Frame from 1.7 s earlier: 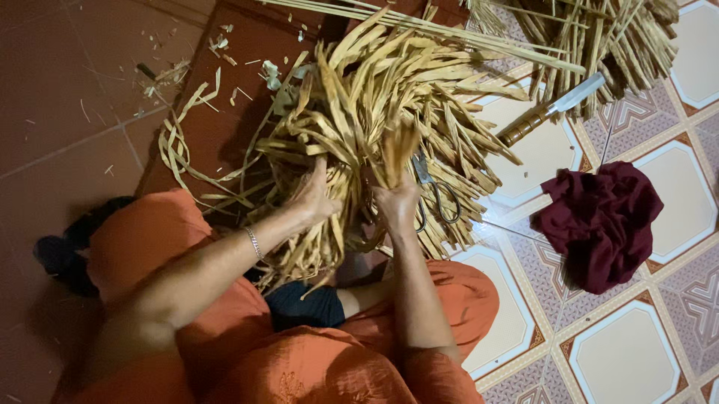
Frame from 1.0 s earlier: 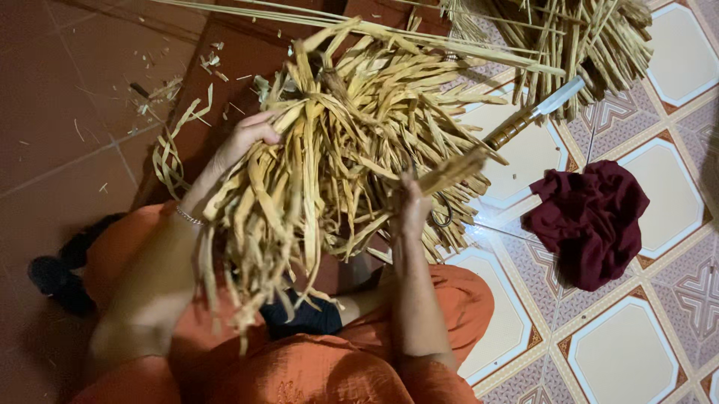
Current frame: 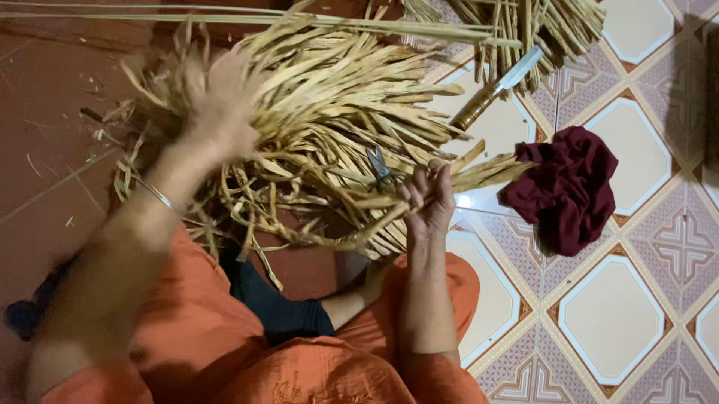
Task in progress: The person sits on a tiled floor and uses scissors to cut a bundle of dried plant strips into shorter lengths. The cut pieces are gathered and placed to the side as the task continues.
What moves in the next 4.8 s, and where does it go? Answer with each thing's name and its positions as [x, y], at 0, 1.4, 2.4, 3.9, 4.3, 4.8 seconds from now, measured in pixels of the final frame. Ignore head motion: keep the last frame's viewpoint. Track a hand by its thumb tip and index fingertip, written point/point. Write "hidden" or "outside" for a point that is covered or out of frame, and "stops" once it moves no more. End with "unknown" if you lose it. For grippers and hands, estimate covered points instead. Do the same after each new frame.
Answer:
black metal scissors: [384, 175] [384, 175] [384, 175] [384, 175] [385, 184] [385, 197]
small bundle of dried plant strips: [393, 213] [347, 231] [261, 160] [278, 142] [261, 139] [247, 142]
large pile of dried plant strips: [298, 123] [315, 113] stops
left hand: [259, 148]/[279, 92] [355, 251]/[376, 220] [99, 69]/[127, 74] [305, 133]/[306, 142] [290, 133]/[292, 135] [252, 103]/[268, 121]
right hand: [449, 168]/[433, 169] [322, 243]/[325, 253] [407, 224]/[406, 213] [391, 183]/[394, 176] [363, 199]/[381, 177] [385, 203]/[393, 195]

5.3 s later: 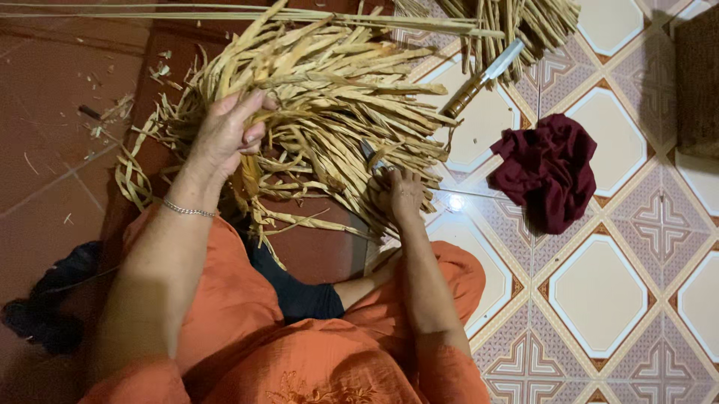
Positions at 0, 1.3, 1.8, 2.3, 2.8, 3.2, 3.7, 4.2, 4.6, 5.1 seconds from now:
black metal scissors: [377, 168] [347, 215] [383, 211] [399, 207] [412, 212] [380, 209] [363, 204] [371, 200] [335, 213] [331, 215]
small bundle of dried plant strips: [249, 126] [263, 139] [269, 148] [273, 161] [270, 156] [261, 152] [266, 163] [263, 144] [270, 150] [282, 153]
left hand: [260, 95]/[269, 108] [280, 118]/[288, 128] [281, 132]/[290, 129] [287, 150]/[298, 152] [293, 158]/[299, 161] [282, 144]/[294, 146] [286, 164]/[297, 163] [275, 127]/[288, 125] [295, 133]/[308, 135] [306, 141]/[321, 146]
right hand: [380, 189]/[389, 170] [372, 199]/[324, 195] [394, 199]/[362, 189] [411, 195]/[376, 188] [414, 205]/[397, 184] [385, 193]/[361, 197] [379, 180]/[340, 185] [366, 182]/[359, 192] [313, 219]/[338, 185] [311, 211]/[334, 205]

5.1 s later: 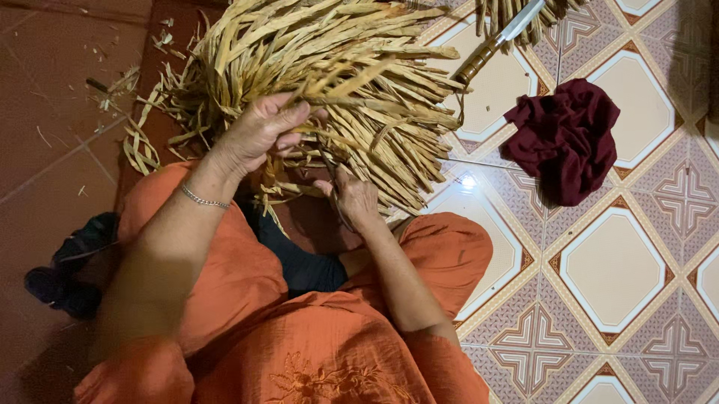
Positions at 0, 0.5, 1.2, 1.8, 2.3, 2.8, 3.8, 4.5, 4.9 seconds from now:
black metal scissors: [336, 186] [340, 187] [342, 212] stops
small bundle of dried plant strips: [283, 118] [300, 120] [381, 185] [547, 307] outside [549, 335] stops
large pile of dried plant strips: [315, 88] [315, 88] [315, 88] [315, 88] [315, 88] [315, 88] [300, 108] [322, 102] [319, 118]
maroon cloth: [563, 139] [563, 139] [563, 139] [563, 139] [563, 139] [563, 139] [606, 73] [607, 82] [607, 82]
left hand: [308, 106]/[323, 112] [304, 103]/[312, 115] [351, 195]/[363, 154] [341, 193]/[350, 145] [326, 196]/[338, 154] [323, 202]/[336, 167] [319, 85]/[308, 30] [304, 72]/[273, 38] [311, 139]/[327, 112]
right hand: [316, 183]/[339, 177] [339, 197]/[339, 173] [374, 177]/[363, 184] [634, 390]/[628, 375] outside [554, 343]/[555, 344] [563, 86]/[575, 79] [437, 140]/[434, 132] [388, 130]/[379, 138]

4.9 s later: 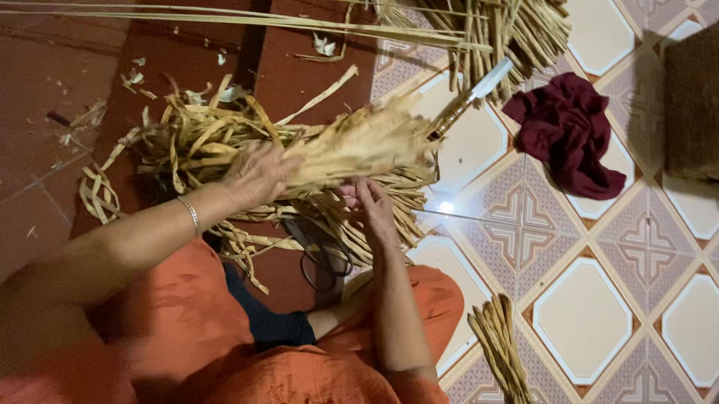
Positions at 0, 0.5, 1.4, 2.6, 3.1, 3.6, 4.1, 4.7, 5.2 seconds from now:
black metal scissors: [316, 254] [316, 254] [324, 258] [347, 244] [363, 258] [415, 257] [379, 249] [373, 250] [381, 251]
handful of dried plant strips: hidden hidden [299, 146] [316, 193] [328, 206] [346, 221] [347, 204] [347, 207] [334, 210]
left hand: [282, 186]/[299, 160] [307, 201]/[310, 149] [297, 156]/[297, 156] [343, 198]/[341, 197] [352, 210]/[349, 214] [371, 231]/[365, 229] [374, 211]/[367, 212] [369, 219]/[362, 220] [362, 217]/[357, 220]
right hand: [359, 181]/[350, 187] [370, 184]/[366, 195] [333, 254]/[335, 241] [355, 233]/[336, 222] [373, 246]/[354, 242] [441, 253]/[415, 232] [377, 241]/[372, 240] [370, 247]/[365, 241] [391, 241]/[372, 242]

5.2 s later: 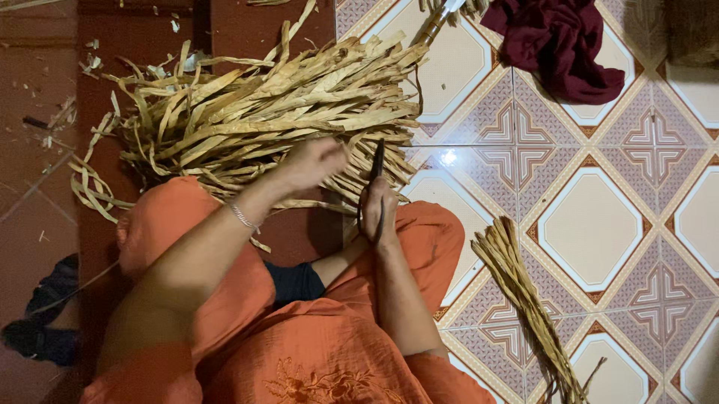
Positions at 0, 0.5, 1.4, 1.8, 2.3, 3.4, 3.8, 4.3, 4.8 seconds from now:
handful of dried plant strips: [317, 155] [301, 124] [318, 148] [247, 92] [245, 90] [321, 154] [322, 122] [321, 131] [328, 145]
left hand: [347, 157]/[343, 162] [317, 128]/[326, 122] [344, 153]/[339, 152] [274, 78]/[266, 82] [278, 83]/[264, 96] [353, 157]/[333, 165] [353, 128]/[341, 120] [347, 143]/[335, 145] [353, 155]/[348, 152]
right hand: [382, 178]/[365, 184] [368, 180]/[361, 190] [363, 182]/[353, 189] [374, 172]/[356, 177] [356, 174]/[349, 178] [381, 178]/[360, 175] [375, 172]/[360, 173] [359, 177]/[355, 178] [360, 181]/[359, 172]

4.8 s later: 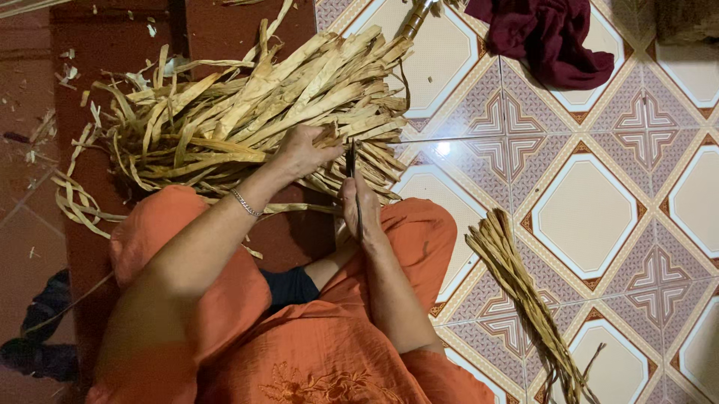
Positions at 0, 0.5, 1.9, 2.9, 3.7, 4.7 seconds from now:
black metal scissors: [353, 184] [350, 188] [376, 186] [378, 180] [346, 185] [350, 183]
handful of dried plant strips: [315, 144] [314, 145] [311, 133] [298, 148] [311, 153] [314, 158]
left hand: [341, 153]/[336, 150] [339, 157]/[335, 152] [319, 138]/[326, 134] [321, 167]/[302, 167] [334, 154]/[329, 153] [344, 160]/[336, 161]
right hand: [348, 179]/[348, 170] [347, 180]/[345, 179] [393, 167]/[367, 163] [377, 165]/[363, 174] [344, 177]/[337, 177] [349, 179]/[343, 189]

